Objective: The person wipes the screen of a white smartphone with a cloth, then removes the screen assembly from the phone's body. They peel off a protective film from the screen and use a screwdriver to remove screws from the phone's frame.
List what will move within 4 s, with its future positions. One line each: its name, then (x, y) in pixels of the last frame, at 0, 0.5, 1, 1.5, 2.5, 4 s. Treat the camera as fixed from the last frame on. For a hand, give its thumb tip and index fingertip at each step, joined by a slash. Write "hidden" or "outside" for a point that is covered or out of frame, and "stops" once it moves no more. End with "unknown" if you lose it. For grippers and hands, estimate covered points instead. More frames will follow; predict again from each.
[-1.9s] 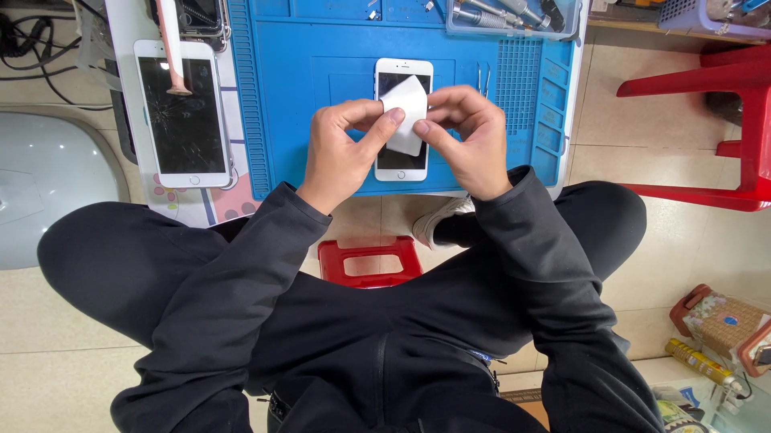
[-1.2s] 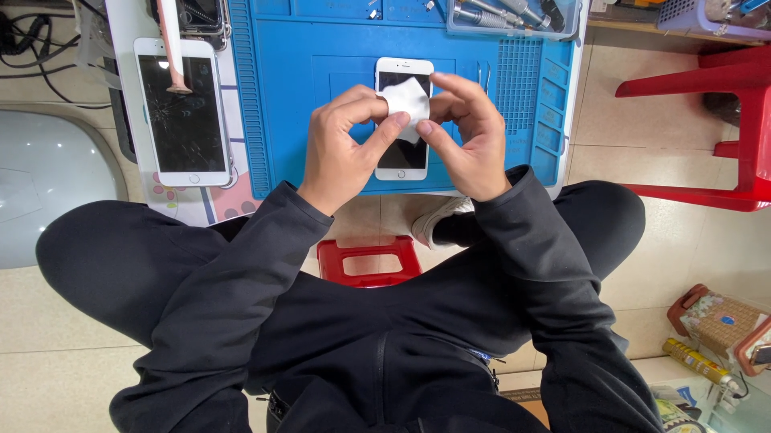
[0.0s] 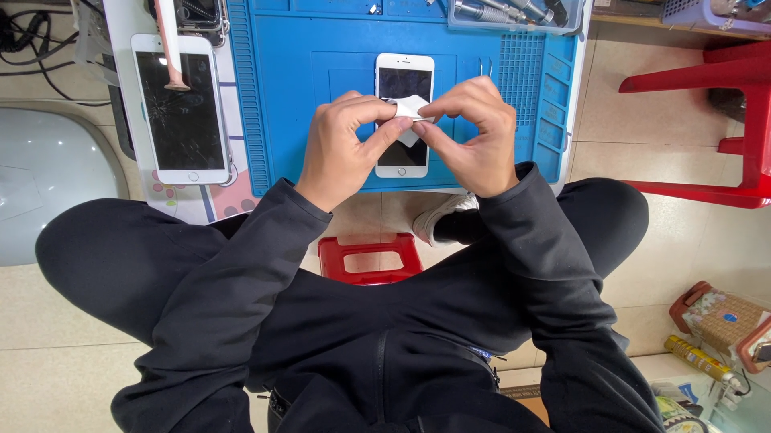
small white cleaning cloth: (412, 115) (417, 126) (413, 119) (409, 115) (400, 104) (421, 70)
left hand: (410, 121)/(405, 126) (415, 123)/(405, 124) (408, 114)/(412, 116) (404, 112)/(406, 99) (395, 170)/(374, 82) (395, 173)/(373, 83)
right hand: (413, 121)/(423, 116) (421, 124)/(422, 105) (417, 114)/(411, 97) (420, 109)/(407, 102) (390, 168)/(394, 105) (399, 124)/(415, 71)

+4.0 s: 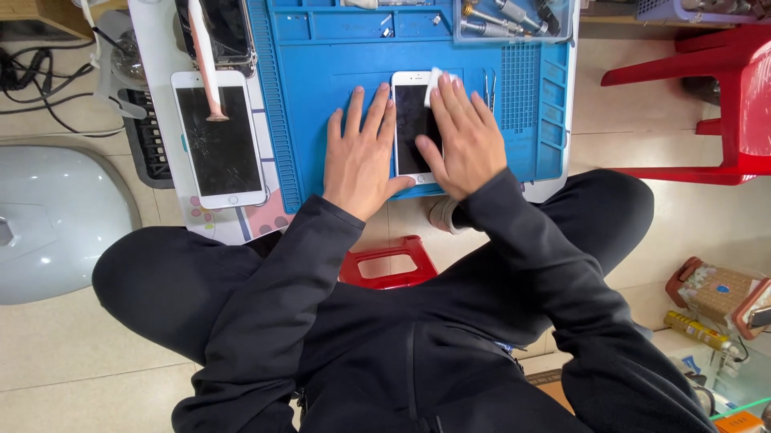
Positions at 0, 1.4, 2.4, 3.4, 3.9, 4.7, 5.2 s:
small white cleaning cloth: (437, 87) (421, 119) (400, 91) (403, 114) (437, 102) (407, 149) (412, 166)
left hand: (415, 181)/(391, 101) (418, 181)/(394, 105) (413, 182)/(385, 113) stops
right hand: (419, 137)/(431, 88) (415, 175)/(412, 123) (391, 149)/(386, 98) (402, 160)/(393, 116) (440, 143)/(429, 105) (404, 214)/(396, 155) (399, 233)/(401, 173)

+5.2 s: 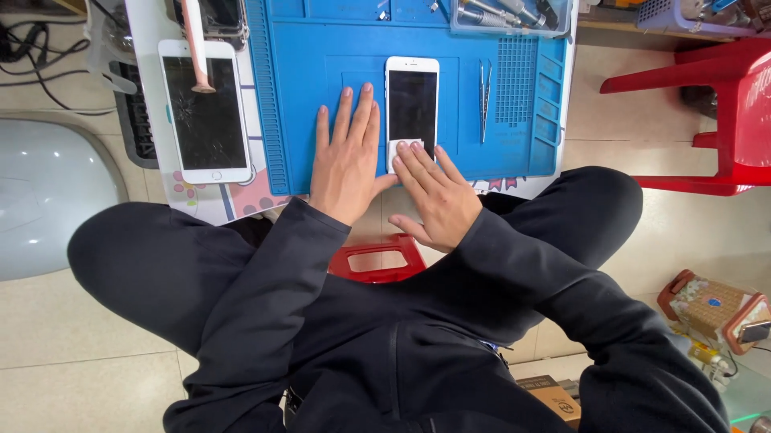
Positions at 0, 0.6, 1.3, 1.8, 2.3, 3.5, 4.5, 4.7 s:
small white cleaning cloth: (402, 154) (421, 146) (433, 95) (421, 135) (417, 119) (390, 84) (405, 62) (419, 94)
right hand: (387, 222)/(391, 160) (396, 204)/(413, 149) (397, 141)/(430, 95) (393, 186)/(416, 136) (395, 169)/(410, 120) (384, 148)/(381, 90) (387, 114)/(394, 62) (418, 135)/(409, 96)

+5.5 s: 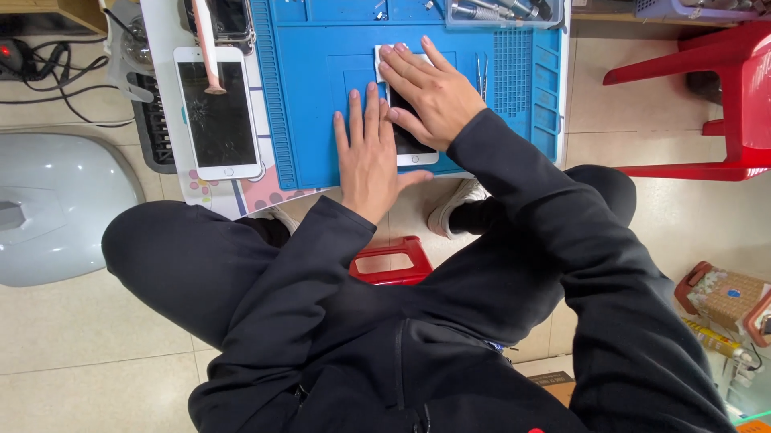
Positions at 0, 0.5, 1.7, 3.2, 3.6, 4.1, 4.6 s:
small white cleaning cloth: (388, 60) (415, 125) (428, 144) (408, 86) (422, 147) (427, 83) (428, 49)
left hand: (432, 172)/(383, 97) (416, 166)/(384, 94) (411, 166)/(389, 101) (393, 167)/(380, 102) stops
right hand: (384, 112)/(377, 62) (412, 175)/(404, 133) (405, 196)/(421, 149) (389, 135)/(397, 88) (398, 207)/(413, 152) (399, 136)/(419, 87) (401, 94)/(420, 47)

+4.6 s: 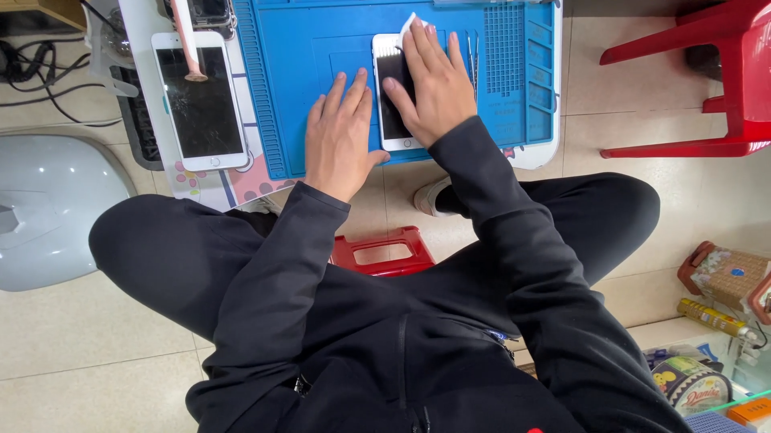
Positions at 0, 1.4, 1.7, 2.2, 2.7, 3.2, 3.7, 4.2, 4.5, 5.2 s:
small white cleaning cloth: (412, 31) (389, 64) (388, 115) (401, 124) (414, 73) (407, 39) (403, 63) (397, 96) (392, 115) (412, 128)
right hand: (387, 79)/(405, 29) (371, 120)/(378, 70) (380, 167)/(378, 120) (401, 166)/(395, 132) (411, 111)/(409, 77) (401, 78)/(403, 40) (384, 108)/(396, 65) (388, 145)/(388, 100) (382, 168)/(382, 120) (402, 175)/(404, 131)

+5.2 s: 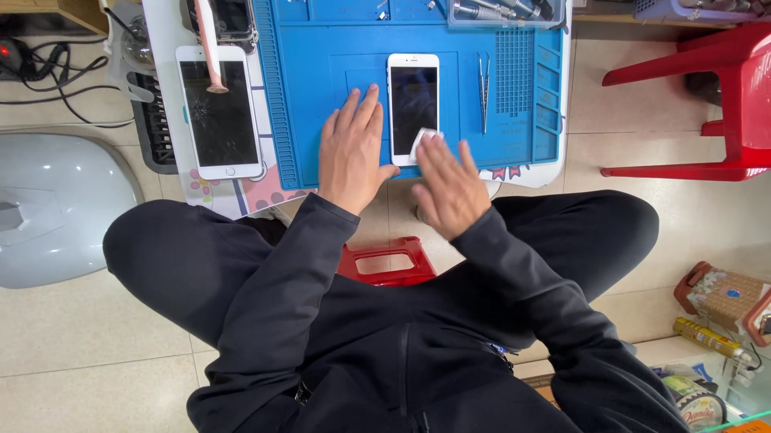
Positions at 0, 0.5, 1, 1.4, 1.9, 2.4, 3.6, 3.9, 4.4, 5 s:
small white cleaning cloth: (424, 144) (404, 135) (414, 138) (409, 121) (412, 150) (446, 151) outside stops
slim pink and white desk lamp: (210, 43) (210, 43) (210, 43) (210, 43) (210, 43) (210, 43) (216, 22) (283, 23) (283, 28) hidden
left hand: (398, 169)/(381, 110) (394, 174)/(380, 111) (395, 170)/(380, 110) (396, 172)/(381, 112) (397, 172)/(381, 114) (394, 173)/(381, 125) (228, 62)/(208, 46) (289, 78)/(272, 52) (289, 107)/(287, 69) (318, 113)/(278, 93)
right hand: (412, 189)/(415, 147) (388, 186)/(394, 138) (407, 179)/(407, 141) (401, 177)/(396, 134) (408, 193)/(402, 159) (442, 171)/(448, 170) outside (450, 61)/(461, 52) (380, 151)/(418, 62) (402, 145)/(434, 89)

